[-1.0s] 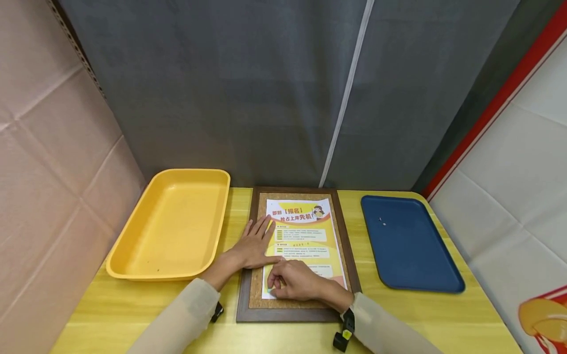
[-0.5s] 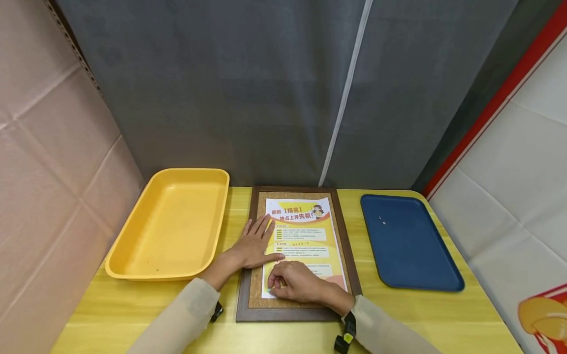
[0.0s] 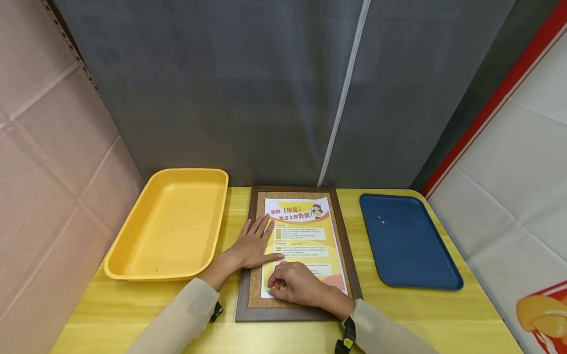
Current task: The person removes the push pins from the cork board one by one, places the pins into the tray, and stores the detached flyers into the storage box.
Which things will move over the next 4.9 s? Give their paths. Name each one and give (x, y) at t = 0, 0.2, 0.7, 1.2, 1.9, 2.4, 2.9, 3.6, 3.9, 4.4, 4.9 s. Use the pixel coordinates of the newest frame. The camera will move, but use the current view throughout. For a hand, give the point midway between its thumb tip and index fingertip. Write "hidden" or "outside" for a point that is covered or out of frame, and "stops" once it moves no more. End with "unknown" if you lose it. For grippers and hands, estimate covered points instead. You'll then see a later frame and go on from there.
small metal push pin: (268, 289) (269, 288) (269, 288) (269, 288) (272, 287) (278, 279) (293, 268) (313, 251) (320, 243) (337, 234) (357, 228)
right hand: (270, 293) (269, 293) (269, 293) (271, 293) (274, 292) (279, 283) (293, 271) (315, 254) (322, 248) (340, 237) (361, 229)

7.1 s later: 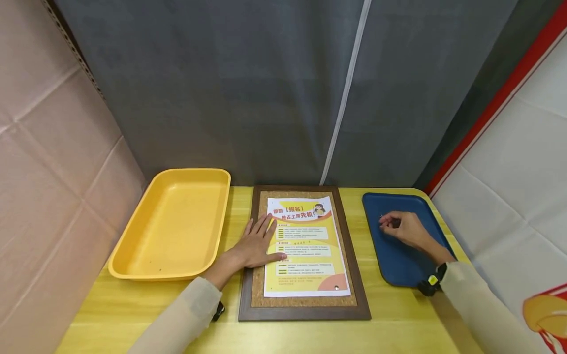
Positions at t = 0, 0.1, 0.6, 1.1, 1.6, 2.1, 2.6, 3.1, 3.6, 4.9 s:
right hand: (383, 228) (379, 229) (359, 244) (345, 266) (338, 286) (338, 291) (339, 291) (339, 291) (339, 291) (345, 278)

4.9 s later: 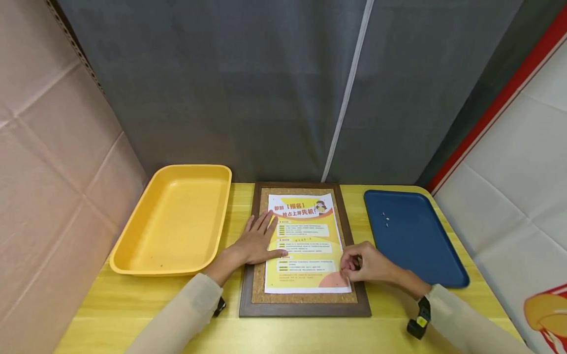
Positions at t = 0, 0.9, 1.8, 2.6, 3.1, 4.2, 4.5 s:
small metal push pin: (342, 274) (376, 230) (398, 226) stops
right hand: (346, 275) (380, 231) (401, 226) (400, 227) (399, 220) (342, 220) (336, 224)

